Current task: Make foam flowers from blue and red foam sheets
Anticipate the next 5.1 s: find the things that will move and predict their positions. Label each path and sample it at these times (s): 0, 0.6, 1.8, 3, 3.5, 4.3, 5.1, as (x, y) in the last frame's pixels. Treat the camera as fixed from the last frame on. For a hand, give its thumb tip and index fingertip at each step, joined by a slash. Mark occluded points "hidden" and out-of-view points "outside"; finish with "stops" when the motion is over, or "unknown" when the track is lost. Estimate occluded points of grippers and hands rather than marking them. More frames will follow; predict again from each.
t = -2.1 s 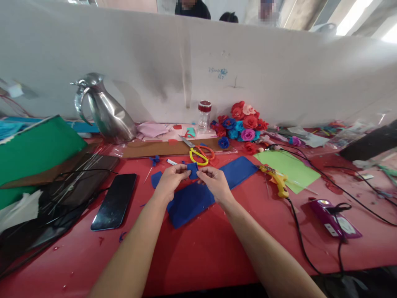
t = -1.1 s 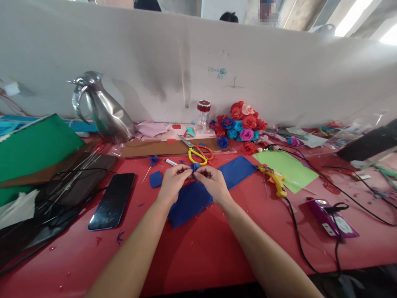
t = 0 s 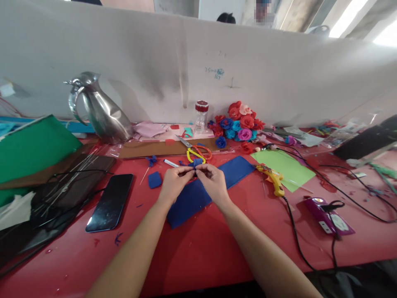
small blue foam petal piece: (197, 165) (194, 172) (195, 166) (192, 170) stops

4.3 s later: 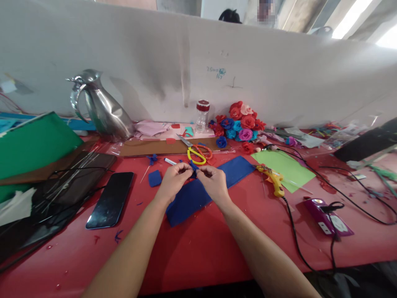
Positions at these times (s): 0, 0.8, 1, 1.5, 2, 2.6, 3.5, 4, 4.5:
small blue foam petal piece: (194, 170) (194, 170) (194, 170) (199, 168) (196, 166) (195, 164) (187, 170) (181, 166) (178, 162)
left hand: (194, 172)/(194, 173) (195, 174)/(195, 175) (193, 173)/(193, 175) (199, 175)/(197, 170) (184, 164)/(185, 165) (196, 168)/(193, 168) (190, 172)/(186, 172) (184, 166)/(179, 166) (180, 163)/(173, 165)
right hand: (198, 171)/(194, 173) (198, 172)/(196, 175) (197, 172)/(197, 175) (199, 169)/(198, 171) (202, 167)/(203, 169) (202, 166)/(201, 167) (193, 166)/(192, 164) (201, 164)/(198, 161) (200, 156)/(199, 148)

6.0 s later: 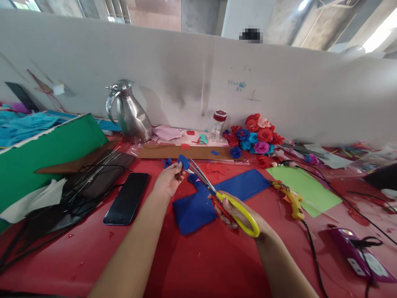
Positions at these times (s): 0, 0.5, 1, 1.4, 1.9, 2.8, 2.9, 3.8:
small blue foam petal piece: (184, 161) (183, 161) (183, 162) (184, 161) (191, 167) (190, 165) (186, 163) (194, 182)
scissors with yellow and red handles: (219, 196) (219, 196) (219, 197) (219, 196) (220, 196) (235, 185) (239, 183) (245, 181)
left hand: (184, 165)/(180, 166) (182, 164)/(179, 166) (183, 165)/(179, 167) (184, 164)/(179, 168) (192, 167)/(188, 171) (189, 165)/(184, 170) (187, 165)/(183, 169) (190, 179)/(194, 178)
right hand: (224, 198)/(210, 200) (224, 200)/(211, 202) (224, 200)/(212, 202) (225, 200)/(211, 203) (224, 197)/(210, 199) (240, 181)/(223, 186) (243, 177)/(228, 184) (236, 179)/(235, 183)

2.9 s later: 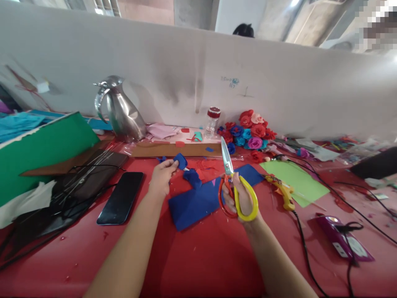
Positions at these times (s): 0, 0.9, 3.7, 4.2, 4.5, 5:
small blue foam petal piece: (181, 161) (190, 179) hidden (189, 175) stops
scissors with yellow and red handles: (231, 178) (237, 176) (205, 153) stops
left hand: (182, 162)/(178, 167) (185, 177)/(189, 175) (194, 176)/(198, 178) (189, 175)/(194, 175) (184, 176)/(191, 175) (184, 171)/(190, 167)
right hand: (235, 172)/(222, 180) (229, 175)/(229, 178) (216, 158)/(212, 156) (210, 165)/(208, 166) (203, 174)/(202, 173) (209, 163)/(208, 168)

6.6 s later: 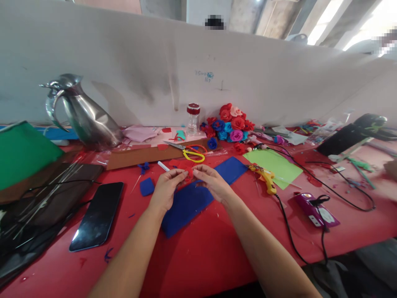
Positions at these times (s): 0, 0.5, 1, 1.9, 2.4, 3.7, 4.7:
small red foam piece: (190, 174) (190, 174) (191, 173) (185, 172) (194, 183) (199, 189) (197, 189)
left hand: (192, 173)/(188, 176) (208, 217)/(207, 215) (192, 175)/(191, 177) (183, 172)/(183, 173) (194, 187)/(190, 185) (197, 187)/(195, 192) (192, 187)/(193, 191)
right hand: (193, 171)/(193, 172) (200, 168)/(201, 170) (196, 171)/(196, 176) (203, 161)/(196, 168) (190, 181)/(186, 180) (261, 198)/(259, 199) (261, 196)/(260, 197)

